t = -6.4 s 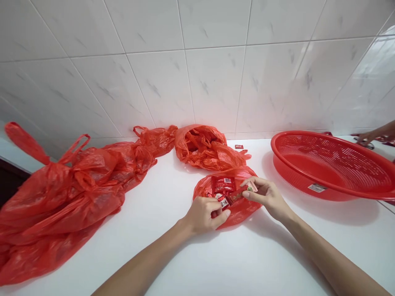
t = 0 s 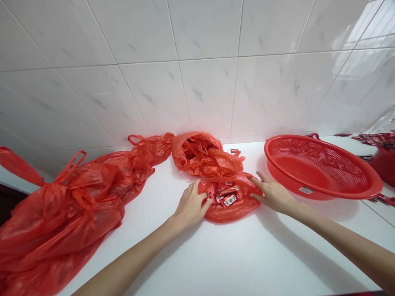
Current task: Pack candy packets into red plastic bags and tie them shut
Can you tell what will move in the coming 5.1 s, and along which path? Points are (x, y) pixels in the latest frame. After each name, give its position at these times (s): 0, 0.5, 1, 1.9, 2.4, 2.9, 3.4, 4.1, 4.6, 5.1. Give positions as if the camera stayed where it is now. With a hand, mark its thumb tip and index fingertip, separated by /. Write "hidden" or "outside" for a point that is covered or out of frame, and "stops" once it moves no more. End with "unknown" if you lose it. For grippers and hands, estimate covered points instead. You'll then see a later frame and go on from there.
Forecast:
red plastic bag with candy: (230, 199) (221, 182) (214, 182) (226, 179) (216, 170) (220, 168) (218, 170) (218, 182) (218, 181) (225, 185)
left hand: (208, 198)/(206, 202) (182, 158)/(192, 158) (186, 119)/(187, 109) (233, 131)/(227, 131) (185, 136)/(175, 129) (200, 155)/(180, 131) (201, 155)/(198, 149) (200, 153)/(198, 151) (207, 156)/(205, 157) (211, 155)/(212, 157)
right hand: (254, 192)/(246, 179) (267, 153)/(259, 153) (264, 122)/(261, 117) (236, 157)/(230, 136) (251, 133)/(241, 138) (245, 142)/(239, 140) (240, 144)/(237, 149) (244, 144)/(235, 149) (240, 147)/(231, 153) (239, 148)/(231, 154)

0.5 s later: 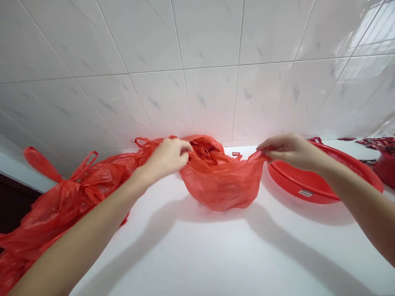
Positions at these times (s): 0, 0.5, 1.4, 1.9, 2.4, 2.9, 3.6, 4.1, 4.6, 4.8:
red plastic bag with candy: (221, 183) (214, 182) (226, 179) (216, 170) (221, 170) (219, 171) (218, 182) (218, 181) (225, 185) (226, 187)
left hand: (185, 159)/(194, 159) (189, 124)/(190, 115) (231, 135)/(227, 134) (188, 139)/(179, 132) (202, 156)/(184, 134) (203, 157)/(200, 151) (202, 154)/(200, 153) (208, 157)/(206, 158) (212, 156)/(212, 158) (213, 156)/(212, 156)
right hand: (265, 155)/(258, 155) (260, 126)/(258, 122) (235, 158)/(230, 139) (250, 137)/(240, 141) (245, 145)/(239, 143) (240, 147)/(237, 152) (243, 147)/(234, 152) (239, 149)/(231, 155) (238, 150)/(231, 156) (235, 150)/(236, 156)

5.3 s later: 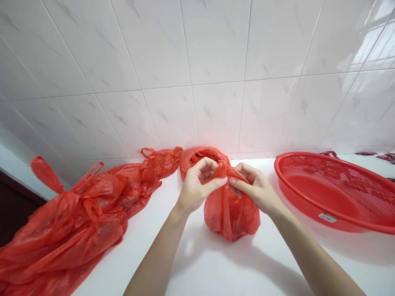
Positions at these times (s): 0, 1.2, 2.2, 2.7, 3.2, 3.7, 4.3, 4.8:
red plastic bag with candy: (231, 210) (227, 210) (237, 216) (237, 215) (239, 210) (240, 208) (235, 205) (227, 201)
left hand: (228, 177)/(221, 173) (227, 171)/(225, 169) (232, 184)/(235, 181) (223, 173)/(224, 172) (236, 204)/(249, 196) (230, 173)/(233, 165) (232, 169)/(238, 179) (224, 164)/(220, 169)
right hand: (229, 178)/(237, 182) (236, 174)/(242, 178) (230, 207)/(220, 201) (228, 173)/(238, 195) (235, 169)/(228, 175) (233, 174)/(234, 185) (237, 175)/(232, 176) (238, 184)/(232, 185)

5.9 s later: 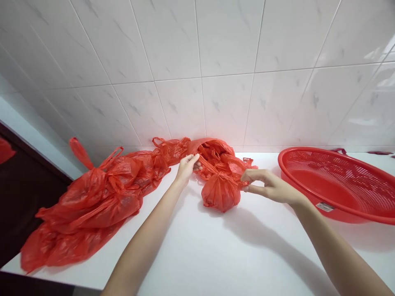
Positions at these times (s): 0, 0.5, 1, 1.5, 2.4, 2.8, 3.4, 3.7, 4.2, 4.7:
red plastic bag with candy: (221, 192) (223, 196) (230, 200) (233, 198) (236, 221) (173, 179) (162, 185) (154, 180) (163, 186) (163, 186)
left hand: (203, 150)/(197, 160) (225, 178)/(223, 175) (234, 177)/(231, 175) (234, 172)/(229, 178) (239, 179)/(234, 190) (148, 139)/(142, 153) (165, 171)/(156, 160) (147, 171)/(151, 158) (233, 174)/(230, 161) (243, 191)/(247, 193)
right hand: (242, 185)/(247, 189) (245, 194)/(237, 179) (246, 191)/(239, 187) (250, 189)/(244, 191) (235, 210)/(232, 209) (237, 202)/(232, 196) (237, 205)/(234, 205) (239, 205)/(235, 206) (241, 201)/(240, 201) (266, 174)/(262, 184)

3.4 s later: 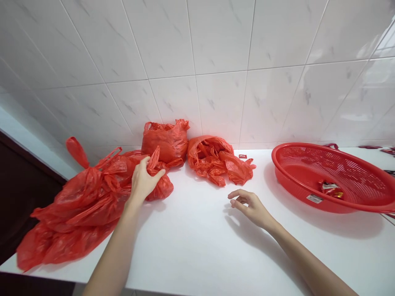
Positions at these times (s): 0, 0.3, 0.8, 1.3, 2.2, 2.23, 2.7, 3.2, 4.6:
red plastic bag with candy: (158, 183) (150, 179) (159, 184) stops
empty red plastic bag: (238, 169) (238, 169) (238, 169) (238, 172) (240, 204) (240, 204) (234, 186) hidden (236, 191)
crumpled red plastic bag: (212, 171) (212, 171) (212, 171) (212, 171) (212, 171) (212, 171) (209, 170) (215, 167) (212, 154)
left hand: (161, 169)/(151, 158) (143, 170)/(147, 156) (229, 171)/(226, 159) (237, 187)/(242, 188) unknown
right hand: (232, 200)/(229, 201) (233, 200)/(230, 201) (236, 196)/(235, 196) (260, 169)/(257, 180) (250, 190)/(238, 172) (249, 189)/(237, 171) (241, 195)/(233, 186) unknown

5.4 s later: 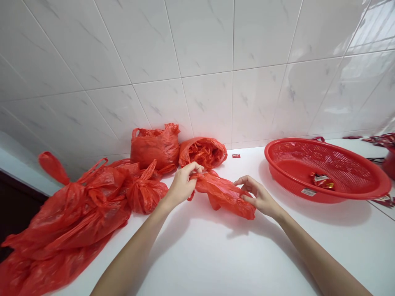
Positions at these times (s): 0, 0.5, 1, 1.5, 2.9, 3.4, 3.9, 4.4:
empty red plastic bag: (223, 193) (228, 195) (225, 191) (230, 196) (231, 194) (231, 205) (239, 188) (241, 191)
left hand: (193, 180)/(201, 176) (194, 197)/(214, 201) (196, 188)/(211, 170) (205, 194)/(215, 177) (211, 201)/(212, 200) (212, 209)/(220, 202) (211, 196)/(217, 188) (214, 195)/(218, 190)
right hand: (241, 196)/(237, 188) (247, 182)/(251, 170) (238, 198)/(237, 203) (241, 215)/(235, 190) (245, 205)/(247, 203) (251, 210)/(237, 194) (276, 169)/(266, 178) (281, 175)/(271, 182)

